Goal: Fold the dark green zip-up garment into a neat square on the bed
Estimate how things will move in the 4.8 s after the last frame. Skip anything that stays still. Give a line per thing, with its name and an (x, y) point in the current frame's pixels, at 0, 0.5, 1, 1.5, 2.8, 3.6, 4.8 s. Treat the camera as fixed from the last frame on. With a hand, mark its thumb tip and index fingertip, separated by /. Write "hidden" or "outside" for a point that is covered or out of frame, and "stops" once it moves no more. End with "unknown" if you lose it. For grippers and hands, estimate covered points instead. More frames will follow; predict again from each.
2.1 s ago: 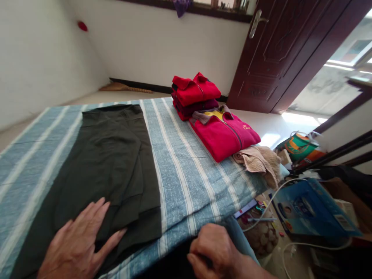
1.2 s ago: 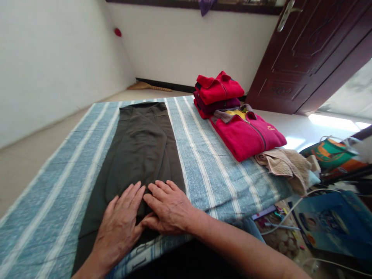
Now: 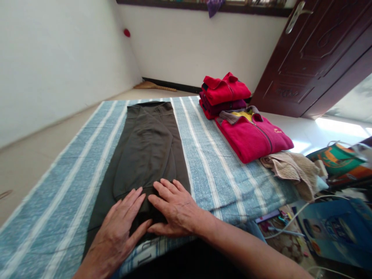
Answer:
left hand: (148, 220)/(145, 195) (140, 239)/(137, 210) (137, 247)/(137, 214) (133, 252)/(139, 215) (118, 258)/(141, 211) (112, 241)/(141, 208) (84, 268)/(96, 228)
right hand: (147, 232)/(149, 199) (160, 239)/(153, 210) (170, 240)/(158, 221) (175, 230)/(162, 225) (168, 220)/(159, 222) (192, 210)/(172, 198) (159, 203)/(148, 201)

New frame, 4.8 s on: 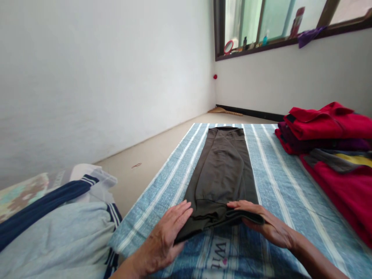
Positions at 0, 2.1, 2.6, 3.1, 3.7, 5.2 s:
dark green zip-up jacket: (223, 175) (232, 184) (231, 194) (229, 191) (228, 193) (226, 191)
left hand: (181, 234)/(194, 211) (203, 184)/(211, 189) (208, 182)/(213, 185) (209, 182)/(211, 178) (209, 186)/(210, 181) (249, 203)/(252, 185)
right hand: (241, 220)/(227, 211) (272, 180)/(256, 195) (258, 171)/(246, 181) (246, 172)/(244, 175) (249, 175)/(248, 175) (253, 180)/(248, 181)

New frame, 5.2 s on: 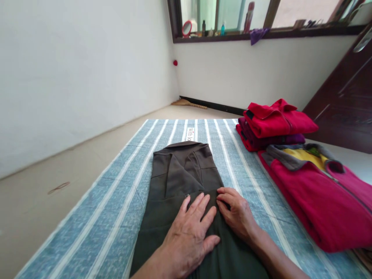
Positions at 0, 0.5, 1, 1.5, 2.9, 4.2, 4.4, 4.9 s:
dark green zip-up jacket: (191, 211) (191, 211) (191, 211) (191, 211) (191, 211) (191, 218) stops
left hand: (216, 240)/(218, 209) (218, 241)/(219, 209) (218, 240)/(219, 211) (220, 240)/(218, 211) (221, 238)/(219, 211) (206, 223)/(204, 200) (207, 226)/(205, 201) (208, 230)/(206, 202)
right hand: (220, 200)/(214, 202) (218, 199)/(216, 206) (244, 217)/(243, 226) (219, 198)/(218, 204) outside (221, 198)/(230, 208) (224, 197)/(233, 207) (225, 199)/(231, 201)

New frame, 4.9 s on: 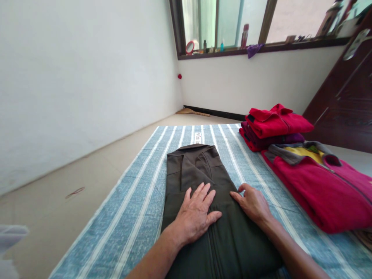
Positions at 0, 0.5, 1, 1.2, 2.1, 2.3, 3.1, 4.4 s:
right hand: (233, 191)/(239, 193) (214, 204)/(207, 192) (213, 205)/(209, 193) (213, 205)/(209, 194) (212, 208)/(208, 195) stops

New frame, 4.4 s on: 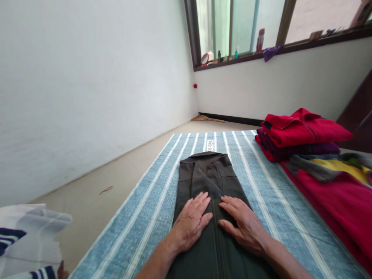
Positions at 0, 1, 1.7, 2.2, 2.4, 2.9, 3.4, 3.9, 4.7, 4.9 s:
right hand: (221, 222)/(218, 207) (221, 223)/(218, 207) (222, 224)/(219, 208) (222, 224)/(219, 208) (222, 224)/(218, 207) (221, 224)/(218, 207) (222, 224)/(218, 208) (221, 223)/(218, 208) (290, 265)/(260, 241) (298, 278)/(262, 246)

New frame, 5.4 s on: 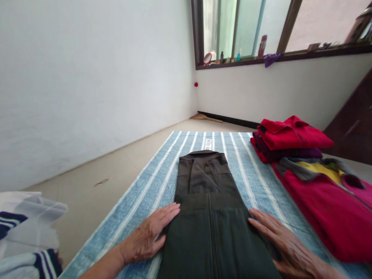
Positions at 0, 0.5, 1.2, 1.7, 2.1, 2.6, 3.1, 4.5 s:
left hand: (163, 234)/(181, 211) (165, 231)/(181, 210) (168, 231)/(182, 211) (169, 227)/(183, 209) (171, 225)/(182, 208) (170, 223)/(182, 207) (171, 225)/(183, 208) (166, 233)/(181, 212)
right hand: (268, 258)/(251, 224) (245, 203)/(240, 205) (249, 199)/(248, 206) (262, 215)/(266, 225) unknown

